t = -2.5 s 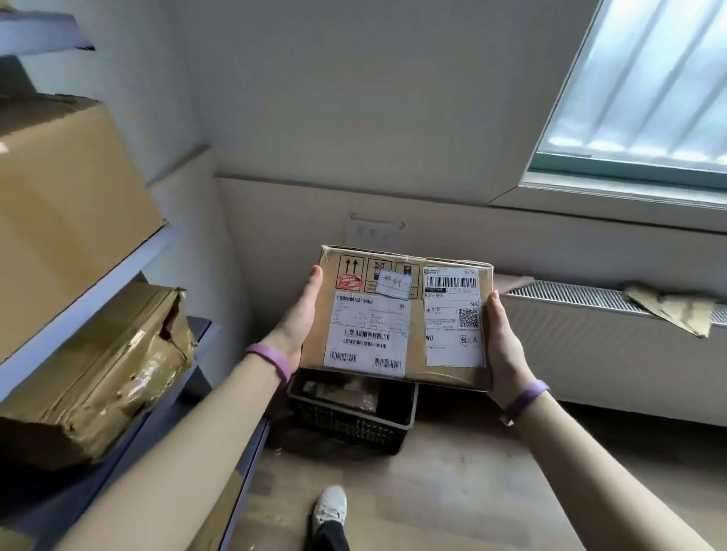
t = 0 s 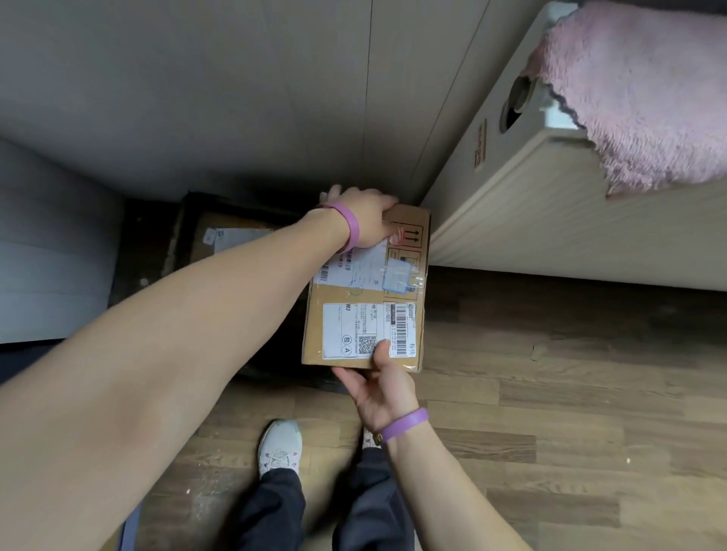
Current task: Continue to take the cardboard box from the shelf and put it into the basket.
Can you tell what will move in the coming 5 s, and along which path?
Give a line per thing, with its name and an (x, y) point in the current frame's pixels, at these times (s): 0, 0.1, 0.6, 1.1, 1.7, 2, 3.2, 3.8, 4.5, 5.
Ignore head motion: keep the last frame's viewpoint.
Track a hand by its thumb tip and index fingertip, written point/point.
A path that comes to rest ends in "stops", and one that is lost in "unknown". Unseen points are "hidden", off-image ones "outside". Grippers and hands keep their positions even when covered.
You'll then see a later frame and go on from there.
cardboard box with shipping labels: hidden hidden (357, 302) (316, 306) hidden hidden hidden hidden hidden hidden

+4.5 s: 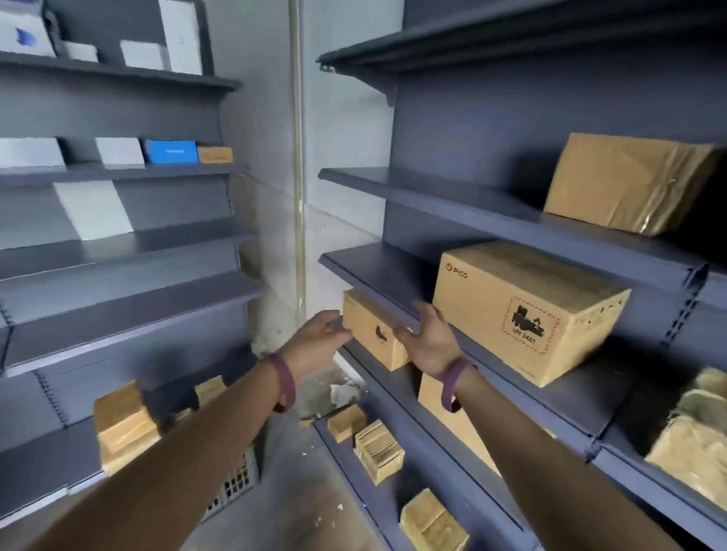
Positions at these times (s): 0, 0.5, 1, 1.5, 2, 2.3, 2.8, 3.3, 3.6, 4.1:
PICO cardboard box with shipping labels: (528, 307) (528, 307) (499, 310) (498, 309) (398, 294) (334, 290) (287, 283) (285, 281) (286, 290) (273, 285)
left hand: (348, 331)/(340, 313) (459, 277)/(442, 260) (455, 247)/(433, 247) (446, 244)/(432, 248) (344, 225)/(332, 242) (269, 211)/(264, 234) (210, 269)/(214, 268) (216, 284)/(206, 255) (220, 281)/(203, 265) (181, 234)/(186, 259)
right hand: (390, 327)/(409, 304) (549, 316)/(579, 299) (565, 297)/(594, 309) (552, 288)/(550, 289) (473, 255)/(466, 279) (409, 242)/(401, 264) (339, 266)/(340, 267) (330, 271)/(355, 263) (338, 284)/(352, 277) (317, 308)/(339, 276)

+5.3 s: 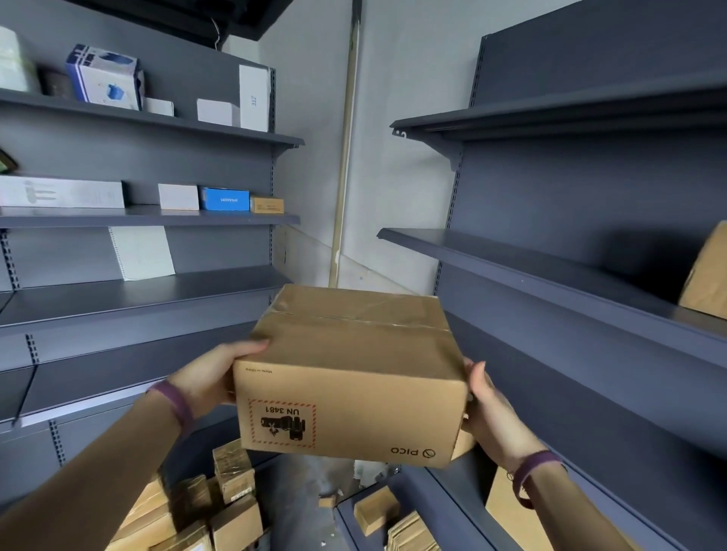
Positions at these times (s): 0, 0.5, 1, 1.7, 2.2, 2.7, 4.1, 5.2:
PICO cardboard box with shipping labels: (352, 373) (362, 364) (366, 374) (359, 345) (341, 332) (349, 351) (344, 315) (344, 331)
left hand: (279, 343)/(279, 356) (271, 407)/(282, 338) (259, 308)/(275, 350) (256, 335)/(275, 337) (230, 346)/(244, 335) (220, 355)/(244, 338) (273, 341)/(279, 330) (215, 325)/(264, 320)
right hand: (467, 363)/(442, 360) (436, 374)/(457, 372) (437, 419)/(460, 386) (432, 414)/(453, 397) (435, 392)/(417, 386) (444, 386)/(425, 380) (448, 350)/(408, 348) (439, 338)/(425, 334)

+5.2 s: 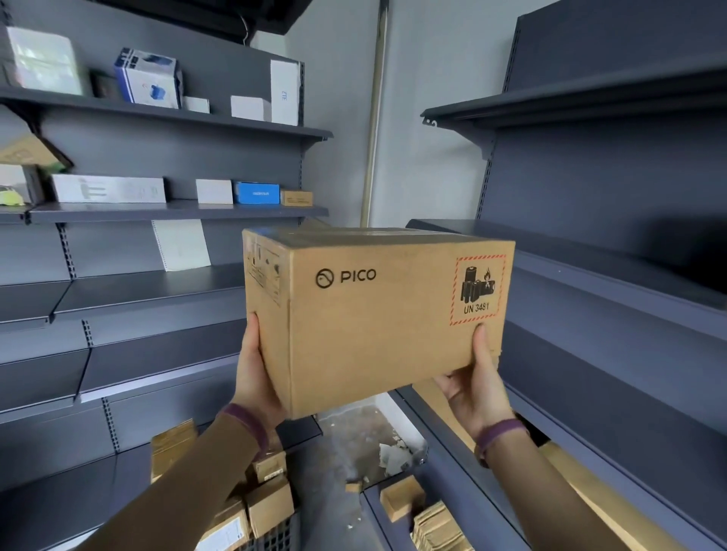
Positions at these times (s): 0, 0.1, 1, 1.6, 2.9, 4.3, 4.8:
PICO cardboard box with shipping labels: (378, 318) (379, 318) (336, 288) (377, 283) (374, 312) outside hidden
left hand: (258, 310)/(301, 307) (258, 310)/(302, 309) (299, 312)/(316, 313) (279, 308)/(306, 315) (310, 315)/(310, 281) (535, 460)/(562, 516) unknown
right hand: (473, 326)/(457, 323) (479, 329)/(460, 318) (463, 324)/(452, 317) (484, 315)/(456, 303) (466, 299)/(435, 310) unknown

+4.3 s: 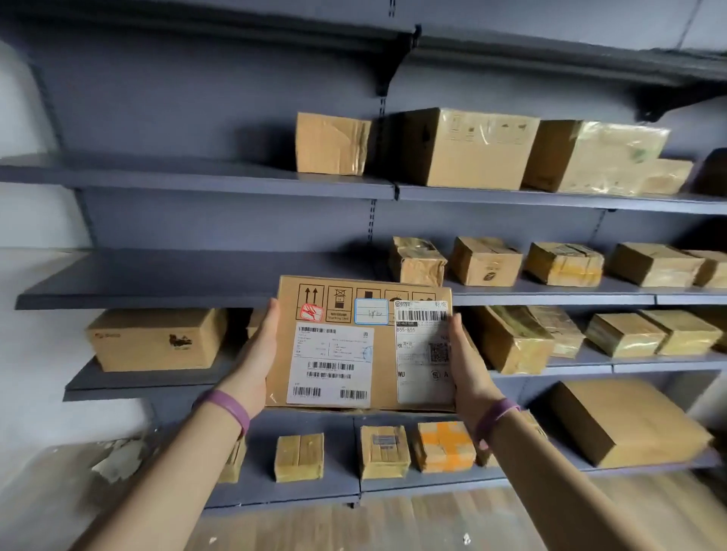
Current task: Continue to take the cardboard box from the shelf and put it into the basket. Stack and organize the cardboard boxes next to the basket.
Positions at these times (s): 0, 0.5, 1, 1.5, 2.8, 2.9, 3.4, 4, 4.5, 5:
PICO cardboard box with shipping labels: (363, 344) (670, 398) outside outside outside outside outside outside outside outside
left hand: (278, 288)/(295, 314) (599, 321)/(588, 351) outside outside outside outside outside outside outside outside
right hand: (449, 312)/(422, 329) outside outside outside outside outside outside outside outside outside

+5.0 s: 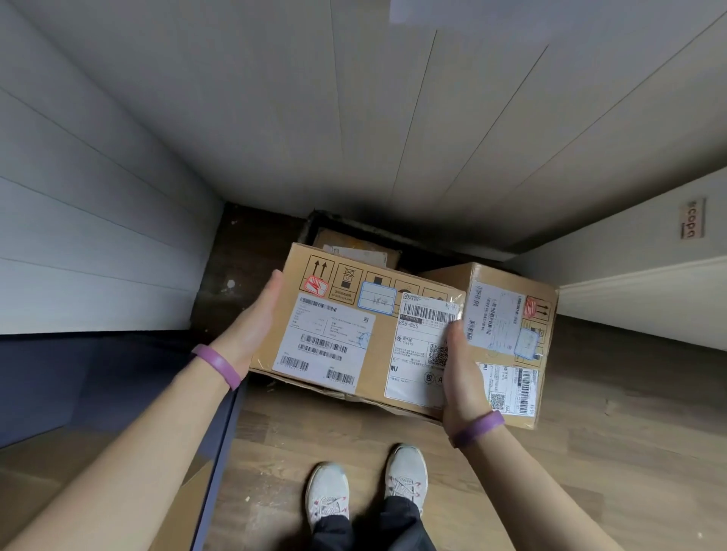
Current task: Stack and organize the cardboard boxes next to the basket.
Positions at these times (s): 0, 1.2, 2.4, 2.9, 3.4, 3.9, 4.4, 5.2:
PICO cardboard box with shipping labels: (359, 332) (349, 347) hidden hidden hidden hidden hidden hidden
left hand: (280, 272)/(305, 291) (285, 293)/(282, 286) unknown
right hand: (452, 316)/(429, 318) (422, 326)/(440, 320) unknown

